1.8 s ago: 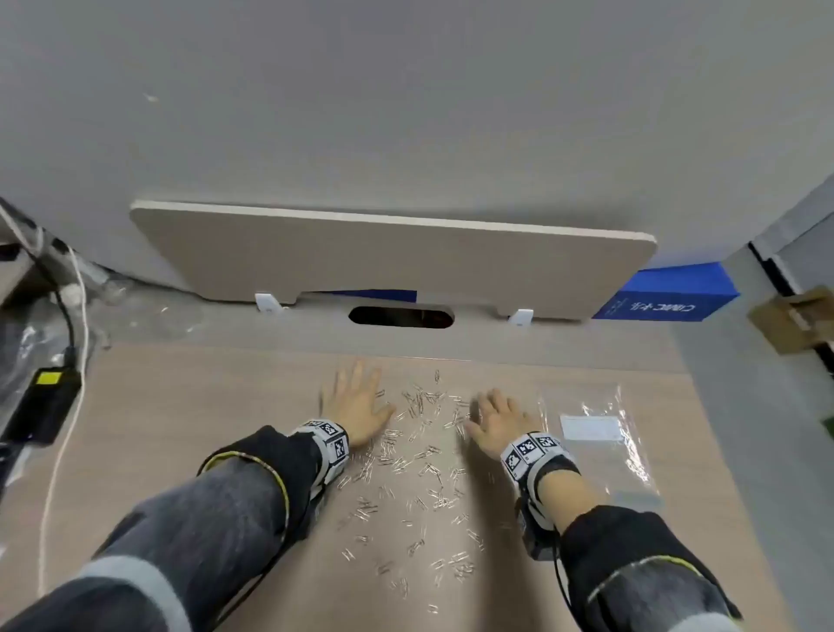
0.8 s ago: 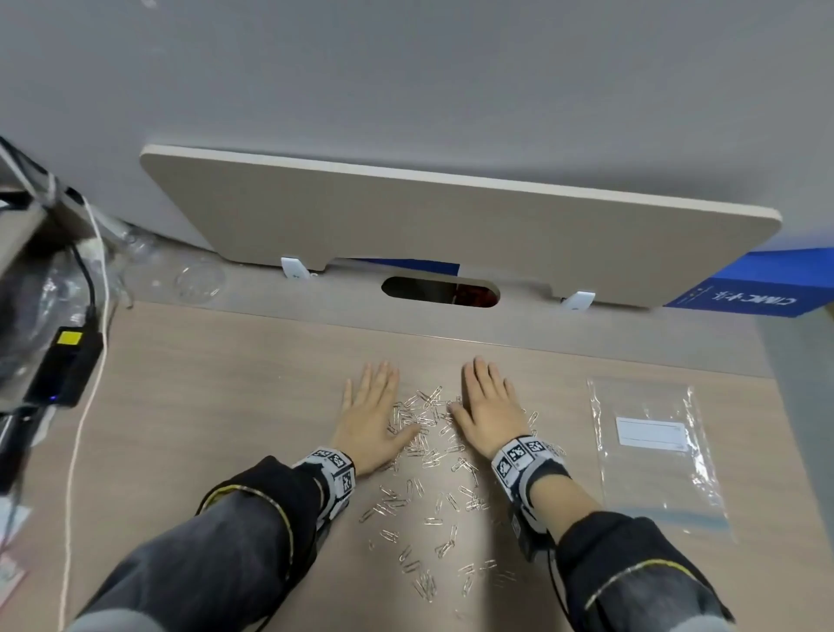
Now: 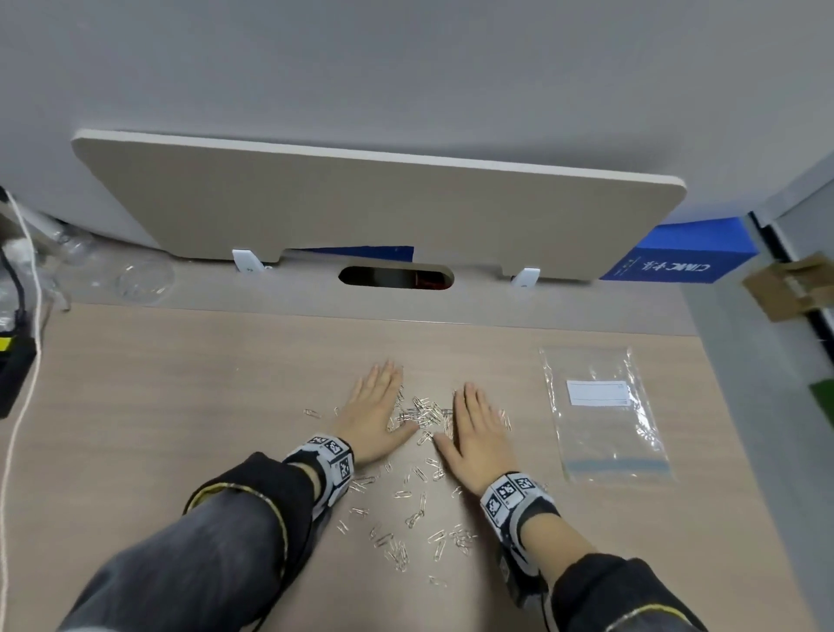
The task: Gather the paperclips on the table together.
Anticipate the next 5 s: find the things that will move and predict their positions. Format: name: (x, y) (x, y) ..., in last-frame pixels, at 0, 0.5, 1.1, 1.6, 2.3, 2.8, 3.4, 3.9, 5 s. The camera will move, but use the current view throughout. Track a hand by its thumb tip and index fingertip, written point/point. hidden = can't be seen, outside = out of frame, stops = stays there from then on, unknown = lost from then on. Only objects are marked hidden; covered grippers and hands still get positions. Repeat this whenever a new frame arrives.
pile of silver paperclips: (420, 437) (415, 460) (401, 453) (416, 478) (419, 500) (415, 505) (412, 512) (411, 505) (415, 482)
left hand: (417, 421)/(400, 367) (364, 417)/(337, 384) (378, 435)/(364, 394) (348, 450)/(348, 419) (325, 468)/(324, 479) (362, 487)/(369, 499) (376, 524)/(393, 540) (384, 527)/(406, 537) (385, 495)/(396, 513)
right hand: (436, 432)/(462, 389) (482, 439)/(516, 410) (425, 423)/(453, 385) (490, 448)/(495, 431) (535, 496)/(521, 490) (491, 509)/(479, 498) (454, 526)/(445, 526) (444, 554)/(414, 561) (463, 560)/(438, 581)

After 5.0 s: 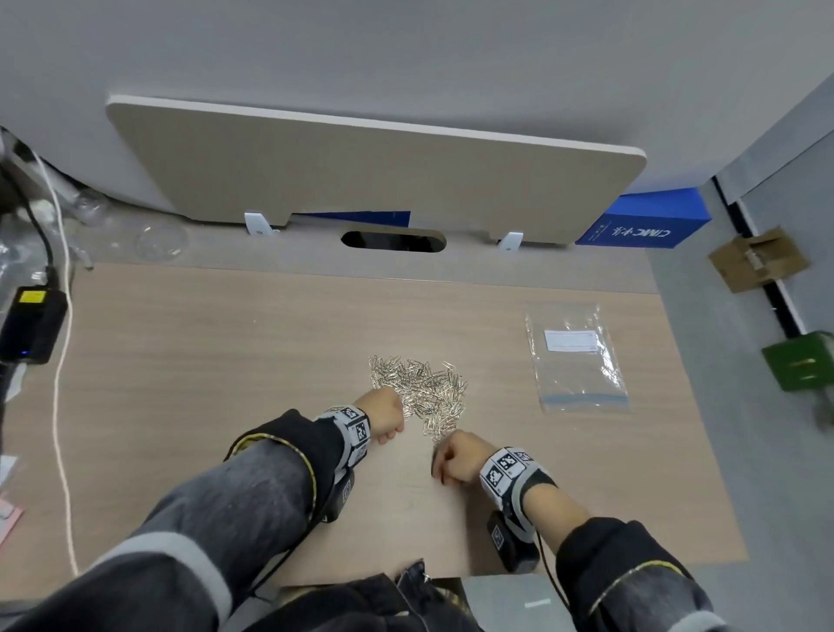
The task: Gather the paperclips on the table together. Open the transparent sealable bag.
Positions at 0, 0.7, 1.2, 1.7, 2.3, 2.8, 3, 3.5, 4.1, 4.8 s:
pile of silver paperclips: (422, 388) (420, 381) (420, 375) (411, 373) (439, 384) stops
transparent sealable bag: (576, 357) (576, 357) (576, 357) (576, 357) (576, 357) (576, 357) (579, 357) (582, 350) (537, 296) (374, 255)
left hand: (391, 420)/(401, 434) (379, 386)/(369, 369) (381, 368)/(373, 343) (381, 363)/(387, 335) (384, 370)/(385, 356) (466, 355)/(468, 354) (493, 358)/(494, 360) (526, 363)/(529, 362) (513, 291)/(529, 292) (341, 237)/(340, 218)
right hand: (457, 468)/(437, 483) (472, 400)/(478, 386) (463, 377)/(465, 355) (439, 367)/(430, 345) (501, 381)/(491, 371) (573, 395)/(572, 395) (578, 392)/(578, 405) (587, 386)/(590, 391) (562, 324)/(556, 339) (433, 301)/(410, 288)

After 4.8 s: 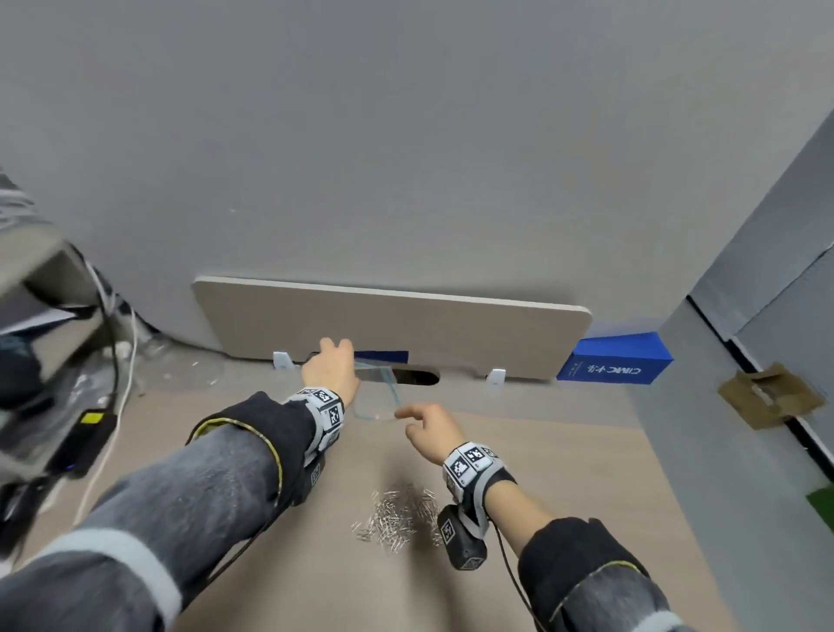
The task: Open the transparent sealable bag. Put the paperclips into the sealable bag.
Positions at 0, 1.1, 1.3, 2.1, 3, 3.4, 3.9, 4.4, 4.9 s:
pile of silver paperclips: (399, 519) (379, 503) (381, 505) (400, 505) (387, 494) (404, 501) (389, 509) stops
transparent sealable bag: (369, 388) (304, 483) stops
left hand: (340, 374)/(342, 360) (328, 474)/(326, 491) (329, 474)/(326, 489) (318, 494)/(325, 489) (311, 500)/(326, 472) (312, 497)/(325, 465) stops
right hand: (412, 428)/(395, 417) (371, 525)/(399, 486) (382, 521)/(399, 501) (350, 489)/(355, 490) (353, 528)/(376, 472) (380, 515)/(375, 504) (394, 505)/(392, 507) (375, 488)/(378, 479) (363, 474)/(346, 472)

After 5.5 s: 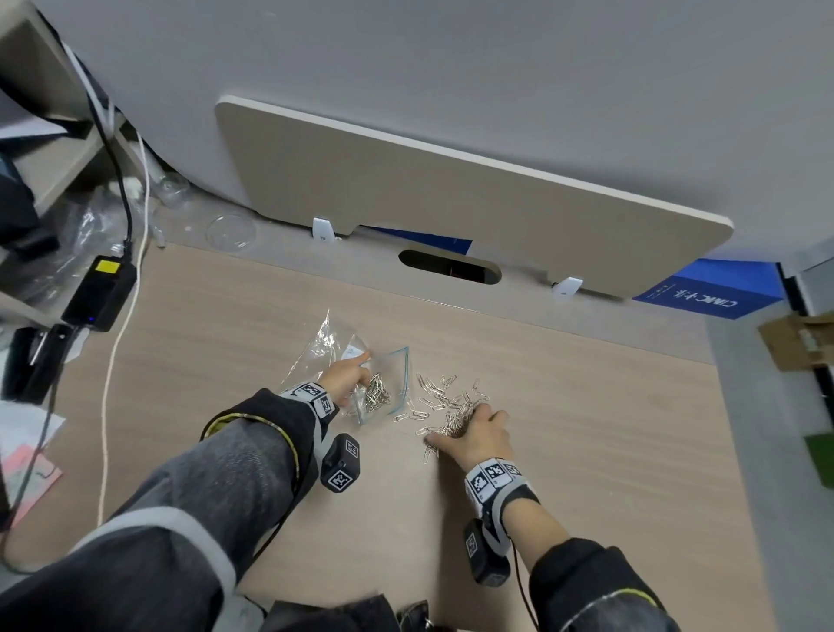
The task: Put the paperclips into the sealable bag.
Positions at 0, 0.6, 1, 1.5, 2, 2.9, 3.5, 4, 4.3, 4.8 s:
pile of silver paperclips: (451, 412) (445, 417) (444, 410) (444, 410) (434, 404) (453, 406) (459, 397) (444, 436) (446, 434) (445, 429)
transparent sealable bag: (349, 369) (349, 370) (349, 368) (348, 370) (349, 371) (348, 367) (349, 369) (352, 371) (356, 371) (361, 384)
right hand: (428, 440)/(477, 419) (455, 430)/(458, 428) (438, 400)/(442, 395) (400, 389)/(386, 382) (444, 416)/(444, 398) (409, 467)/(405, 440) (420, 420)/(418, 381) (446, 414)/(455, 375) (438, 484)/(448, 415) (470, 445)/(460, 433)

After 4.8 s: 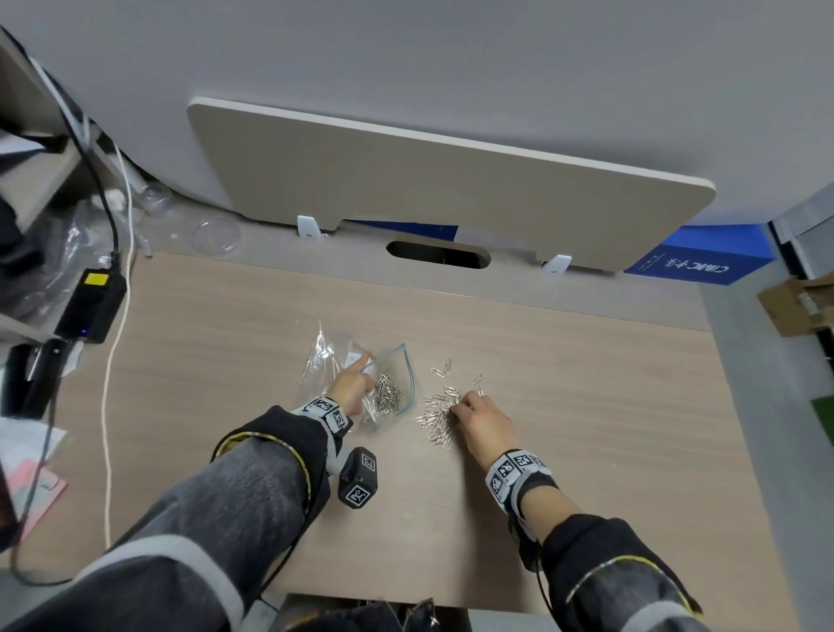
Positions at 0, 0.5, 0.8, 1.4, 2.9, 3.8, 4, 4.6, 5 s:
right hand: (469, 428)/(458, 417) (467, 399)/(461, 397) (416, 372)/(409, 371) (457, 397)/(463, 388) (433, 384)/(442, 381) (494, 417)/(503, 407) (491, 425)/(496, 412) (471, 430)/(466, 419) (427, 428)/(474, 415)

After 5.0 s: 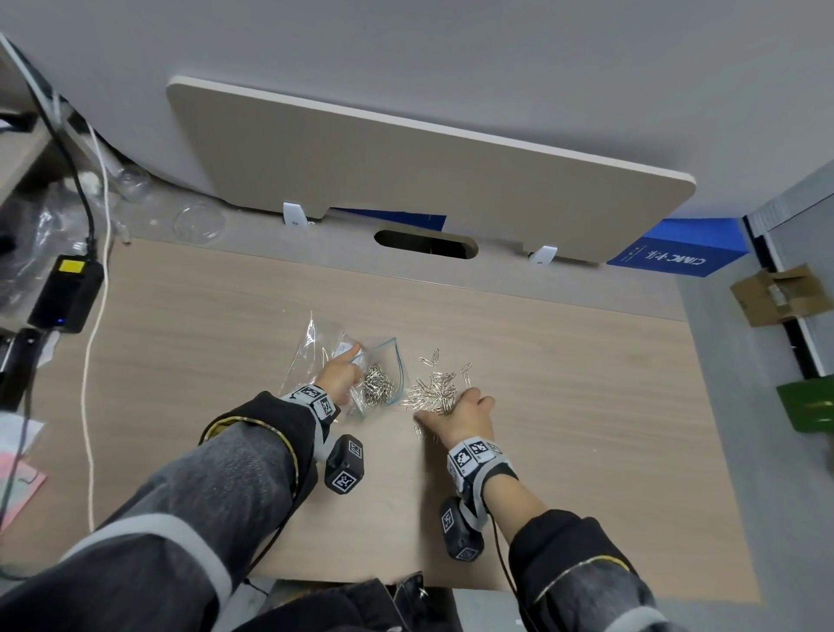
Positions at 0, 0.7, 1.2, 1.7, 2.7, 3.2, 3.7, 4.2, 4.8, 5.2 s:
pile of silver paperclips: (437, 392) (431, 386) (437, 386) (437, 386) (425, 385) (422, 382) (420, 385) (438, 395) (423, 372) (413, 385)
right hand: (416, 416)/(462, 403) (437, 409)/(447, 403) (451, 397)/(448, 401) (395, 378)/(385, 376) (448, 396)/(439, 388) (425, 402)/(433, 381) (446, 394)/(438, 391) (412, 361)/(414, 358) (418, 377)/(431, 355) (400, 414)/(408, 371)

